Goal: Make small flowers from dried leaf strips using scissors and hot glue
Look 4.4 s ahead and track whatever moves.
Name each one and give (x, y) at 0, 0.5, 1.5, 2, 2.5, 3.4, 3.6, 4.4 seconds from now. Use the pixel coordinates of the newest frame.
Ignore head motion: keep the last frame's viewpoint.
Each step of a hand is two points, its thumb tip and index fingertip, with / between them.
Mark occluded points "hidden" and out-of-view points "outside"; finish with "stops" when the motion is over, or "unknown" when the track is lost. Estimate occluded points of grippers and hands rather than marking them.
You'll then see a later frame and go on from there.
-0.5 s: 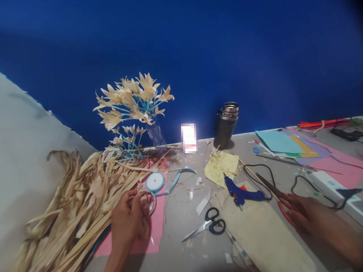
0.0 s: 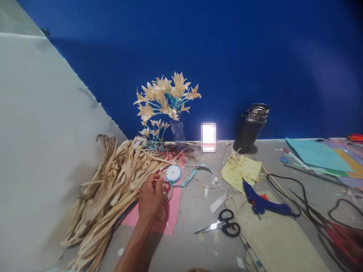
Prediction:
red-handled scissors: hidden hidden (202, 214) (248, 214) (310, 213) stops
small dried-leaf flower on wire stem: (161, 175) (158, 179) (148, 188) (161, 177) (200, 178) (196, 180) stops
left hand: (162, 177)/(163, 180) (160, 178)/(159, 182) (146, 194)/(147, 195) (163, 180)/(162, 183) (205, 179)/(198, 187) (200, 184)/(204, 185) (200, 185)/(204, 186) (202, 186)/(205, 187)

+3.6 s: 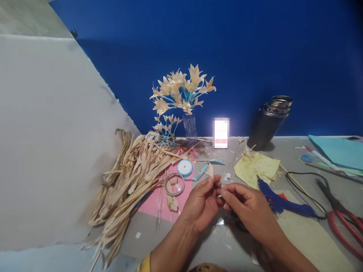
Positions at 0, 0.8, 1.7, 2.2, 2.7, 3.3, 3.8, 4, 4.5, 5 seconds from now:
small dried-leaf flower on wire stem: (210, 172) (212, 172) (215, 175) (220, 185) (223, 183) (214, 182) (219, 188) (221, 189) (223, 186) (221, 189)
left hand: (214, 177)/(218, 179) (217, 178)/(219, 180) (222, 184)/(222, 185) (223, 189)/(226, 198) (225, 192)/(229, 195) (216, 191)/(223, 194) (223, 193)/(225, 196) (222, 192)/(225, 195) stops
right hand: (222, 190)/(222, 205) (221, 189)/(221, 203) (222, 188)/(222, 201) (222, 197)/(219, 199) (224, 194)/(222, 199) (224, 192)/(222, 196) stops

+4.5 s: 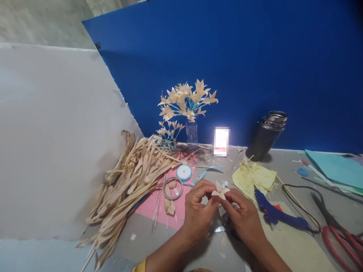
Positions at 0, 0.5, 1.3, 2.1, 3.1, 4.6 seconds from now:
small dried-leaf flower on wire stem: (220, 191) (218, 194) (217, 186) (213, 189) (211, 190) (210, 191)
left hand: (222, 195)/(222, 197) (219, 195)/(221, 198) (217, 194)/(222, 199) (215, 193)/(215, 195) (210, 191)/(212, 202) (209, 195)/(209, 207)
right hand: (220, 195)/(219, 202) (220, 197)/(216, 201) (221, 197)/(217, 199) (219, 198)/(216, 200) (221, 201)/(217, 202) (221, 203)/(216, 204)

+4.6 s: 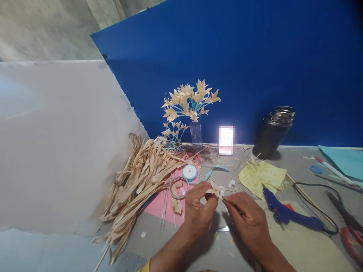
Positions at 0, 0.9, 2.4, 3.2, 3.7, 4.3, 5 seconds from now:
small dried-leaf flower on wire stem: (216, 190) (223, 184) (216, 190) (217, 185) (213, 185) (215, 187) (218, 195)
left hand: (214, 193)/(215, 205) (222, 194)/(227, 199) (216, 191)/(217, 203) (222, 191)/(219, 198) (218, 193)/(212, 196) (219, 192)/(216, 198) (216, 194)/(219, 191)

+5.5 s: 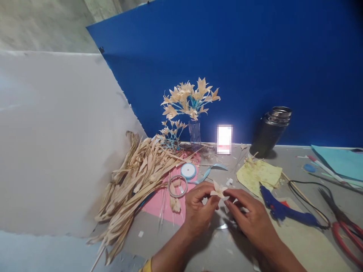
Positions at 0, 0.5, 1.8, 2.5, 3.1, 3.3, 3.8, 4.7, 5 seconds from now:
small dried-leaf flower on wire stem: (220, 192) (229, 196) (225, 186) (219, 183) (224, 180) (220, 172) (284, 148) (254, 147) (272, 147)
left hand: (220, 194)/(222, 199) (219, 196)/(227, 200) (226, 194)/(230, 200) (221, 191)/(220, 203) (228, 190)/(226, 197) (226, 184)/(225, 188) (229, 189)/(227, 196) (245, 198)/(241, 203) (226, 215)/(230, 223)
right hand: (229, 199)/(224, 194) (243, 197)/(235, 193) (231, 200)/(229, 205) (233, 198)/(230, 202) (228, 201)/(225, 202) (226, 202)/(223, 207) (257, 181)/(253, 188) (246, 187)/(242, 191) (246, 186)/(245, 190)

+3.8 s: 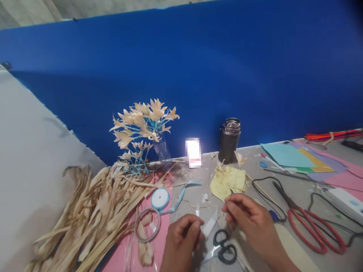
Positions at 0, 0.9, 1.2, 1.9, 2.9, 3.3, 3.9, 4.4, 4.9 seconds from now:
small dried-leaf flower on wire stem: (240, 160) (218, 162) (232, 159) (205, 171) (244, 160) (239, 161) (228, 165) (225, 182) (215, 203)
small dried-leaf flower on wire stem: hidden hidden hidden hidden (218, 166) (219, 166) (209, 173) (191, 194) (191, 213)
left hand: (201, 220)/(202, 225) (218, 223)/(217, 230) (204, 252)/(209, 262) (192, 225)/(194, 225) (214, 168)/(209, 164) (211, 166)/(209, 164) (216, 199)/(212, 199) (214, 216)/(209, 217) (210, 225)/(213, 224)
right hand: (225, 202)/(224, 208) (217, 211)/(215, 215) (218, 207)/(218, 210) (194, 220)/(192, 221) (228, 199)/(227, 206) (229, 200)/(227, 207) (223, 208)/(221, 214) (218, 226)/(215, 229) (215, 227)/(214, 233)

